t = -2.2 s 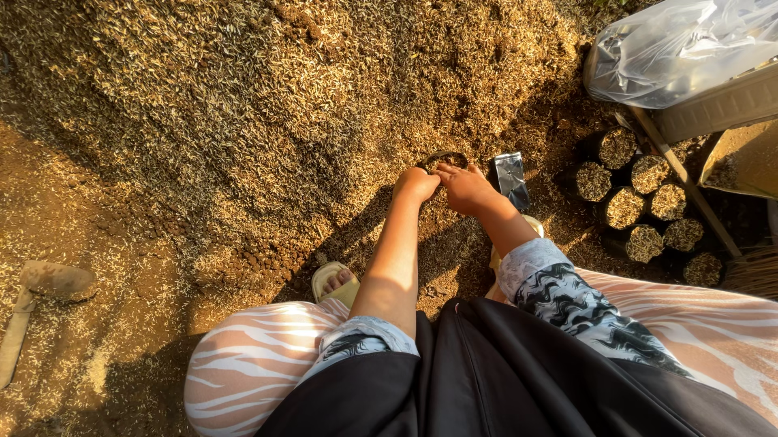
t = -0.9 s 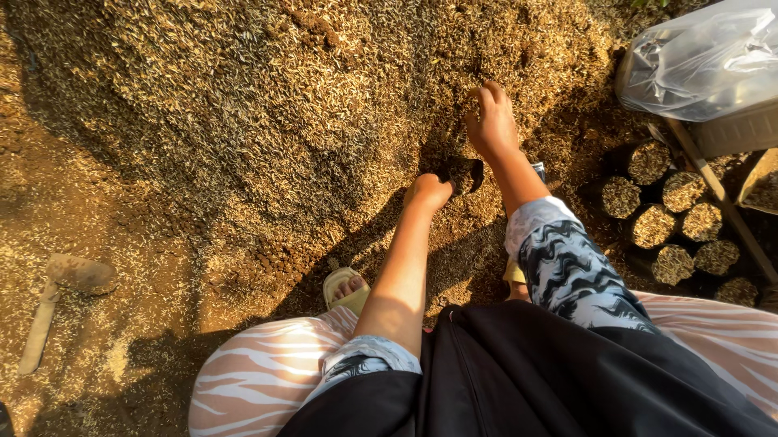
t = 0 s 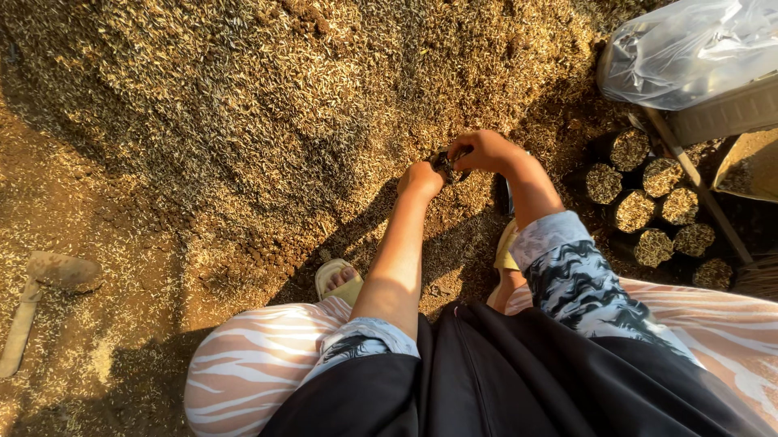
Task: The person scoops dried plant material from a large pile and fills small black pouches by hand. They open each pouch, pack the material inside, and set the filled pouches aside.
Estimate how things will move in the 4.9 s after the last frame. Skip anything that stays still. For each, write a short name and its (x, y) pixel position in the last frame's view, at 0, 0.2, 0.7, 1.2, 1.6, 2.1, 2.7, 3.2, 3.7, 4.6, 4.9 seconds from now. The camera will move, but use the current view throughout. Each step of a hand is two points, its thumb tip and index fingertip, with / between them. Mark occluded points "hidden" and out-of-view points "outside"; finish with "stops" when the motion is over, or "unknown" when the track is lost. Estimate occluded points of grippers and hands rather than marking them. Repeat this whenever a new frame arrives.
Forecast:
black pouch filled with husks: (450, 168) (449, 165) (448, 162) (448, 163) (432, 176) (439, 165) (449, 158) (446, 160) (440, 114) (428, 113) (429, 118)
left hand: (436, 178)/(431, 186) (435, 175)/(430, 182) (438, 175)/(435, 185) (438, 178)/(432, 187) (438, 177)/(431, 184) (442, 174)/(432, 185) (435, 169)/(435, 178) (436, 166)/(433, 173) (425, 128)/(425, 142) (415, 126)/(414, 140) (416, 131)/(415, 143)
right hand: (457, 166)/(449, 154) (465, 163)/(451, 155) (455, 199)/(441, 163) (460, 127)/(462, 112) (418, 140)/(426, 110) (447, 144)/(452, 123) (453, 192)/(444, 160) (458, 157)/(467, 162) (429, 245)/(421, 217) (436, 187)/(433, 168) (451, 139)/(458, 150)

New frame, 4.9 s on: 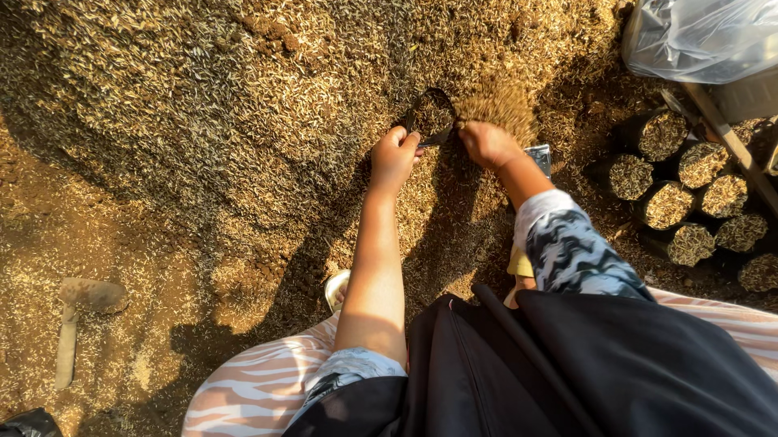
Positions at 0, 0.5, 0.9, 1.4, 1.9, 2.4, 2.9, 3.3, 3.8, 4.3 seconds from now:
black pouch filled with husks: (432, 117) (440, 120) (469, 147) (466, 149) (472, 146) (469, 146) (470, 144) (469, 146) (461, 142) (470, 146)
left hand: (417, 133)/(418, 145) (427, 136)/(428, 146) (454, 166)/(454, 172) (455, 161)/(456, 170) (451, 160)/(453, 172) (457, 162)/(455, 173) (452, 154)/(449, 166) (452, 151)/(448, 161) (449, 147)/(453, 155) (456, 130)/(451, 127)
right hand: (461, 132)/(470, 141) (469, 162)/(462, 160) (480, 122)/(489, 126) (472, 140)/(483, 130) (461, 181)/(459, 143) (465, 152)/(490, 146) (494, 95)/(506, 72) (497, 110)/(493, 99) (474, 163)/(463, 135) (486, 132)/(468, 122)

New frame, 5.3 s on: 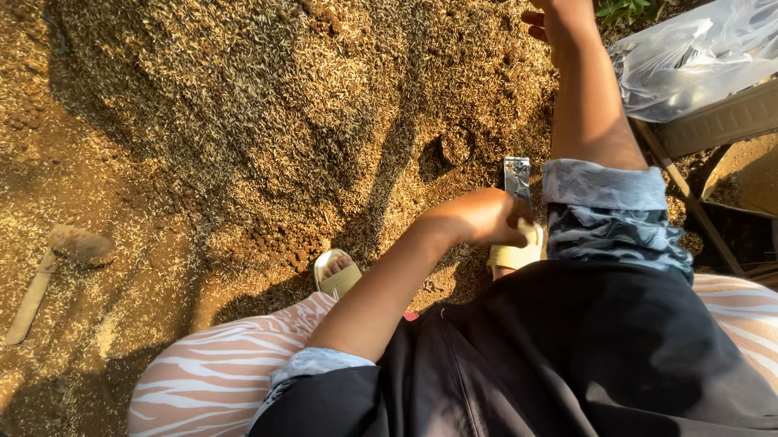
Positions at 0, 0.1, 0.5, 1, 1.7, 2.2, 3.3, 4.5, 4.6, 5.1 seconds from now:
black pouch filled with husks: (453, 147) (453, 147) (453, 147) (451, 152) (460, 150) (454, 153) (459, 152) (453, 160) (456, 157) (505, 135)
left hand: (531, 243)/(531, 233) (551, 235)/(551, 224) (527, 321)/(525, 319) (441, 170)/(433, 174) (440, 162)/(439, 164) (438, 157)/(440, 167) (445, 153)/(438, 163) (441, 152)/(439, 156) (441, 156)/(438, 160) (488, 130)/(482, 136)
right hand: outside outside (510, 49)/(502, 53) (471, 139)/(456, 129) (482, 140)/(479, 131) (462, 168)/(458, 142) (483, 150)/(493, 131) (445, 181)/(456, 146) (447, 176)/(457, 135) (501, 153)/(503, 116)

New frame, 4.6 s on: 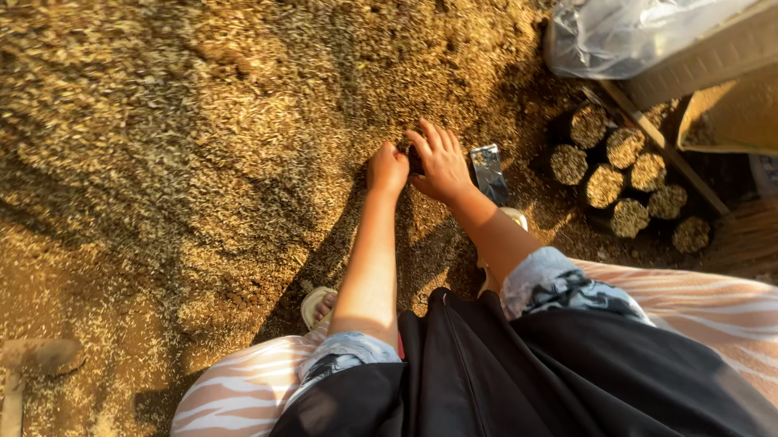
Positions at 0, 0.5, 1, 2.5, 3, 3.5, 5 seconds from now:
black pouch filled with husks: (415, 155) (460, 125) (608, 132) stops
stack of flat black pouches: (489, 174) (489, 174) (489, 174) (483, 173) (407, 132) (400, 113) (389, 119)
left hand: (400, 156)/(398, 160) (439, 121)/(435, 129) (462, 116)/(459, 121) (444, 139)/(442, 142) (402, 131)/(395, 130) (392, 120)/(386, 120) (385, 118)/(384, 123)
right hand: (410, 177)/(410, 133) (458, 143)/(450, 104) (597, 163)/(611, 111) (474, 170)/(493, 140) (459, 111)/(463, 109) (436, 101)/(456, 83) (404, 112)/(401, 115)

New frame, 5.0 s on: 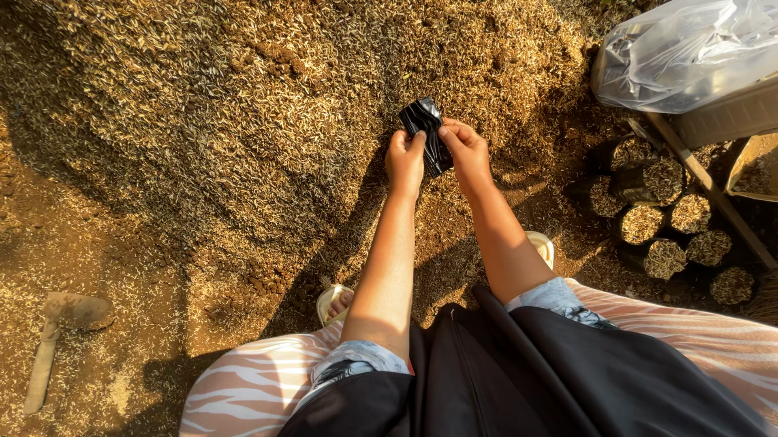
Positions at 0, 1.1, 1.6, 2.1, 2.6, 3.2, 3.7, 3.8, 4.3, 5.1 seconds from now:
stack of flat black pouches: (427, 136) (429, 136) (506, 169) (524, 181) stops
empty black plastic pouch: hidden hidden (530, 72) (456, 120) (436, 116) (427, 115) (420, 117) (422, 121) (424, 114) (433, 124)
left hand: (422, 133)/(421, 138) (425, 134)/(420, 135) (493, 163)/(494, 169) (456, 117)/(454, 120) (418, 123)/(424, 130) (418, 128)/(419, 144) (412, 117)/(414, 135) (415, 117)/(417, 135) (440, 127)/(422, 129) (420, 136)/(417, 136)
right hand: (443, 131)/(439, 132) (445, 131)/(443, 136) (544, 80)/(539, 85) (465, 117)/(464, 119) (453, 113)/(449, 117) (438, 114)/(434, 119) (431, 139)/(435, 126) (429, 139)/(434, 128) (444, 122)/(449, 118) (443, 131)/(460, 117)

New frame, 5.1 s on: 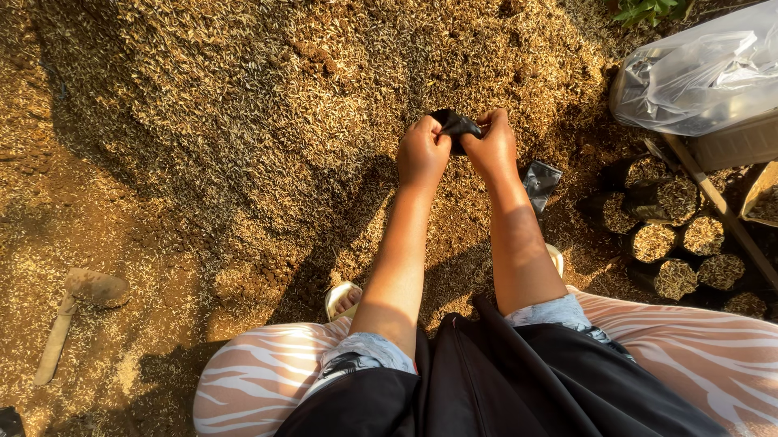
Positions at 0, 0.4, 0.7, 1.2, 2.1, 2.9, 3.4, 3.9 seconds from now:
empty black plastic pouch: (456, 129) (455, 134) (458, 138) (483, 135) (469, 149) (462, 127) (471, 135) (481, 130)
left hand: (443, 139)/(440, 139) (440, 142)/(439, 137) (433, 149)/(432, 142) (463, 138)/(452, 141) (443, 148)/(442, 152) (433, 134)/(430, 141) (446, 141)/(442, 136) (451, 151)/(457, 142)
right hand: (466, 136)/(483, 123) (468, 142)/(483, 128) (482, 141)/(487, 129) (496, 141)/(496, 131) (483, 144)/(480, 135) (471, 132)/(483, 128) (473, 126)/(473, 137) (490, 117)/(475, 120)

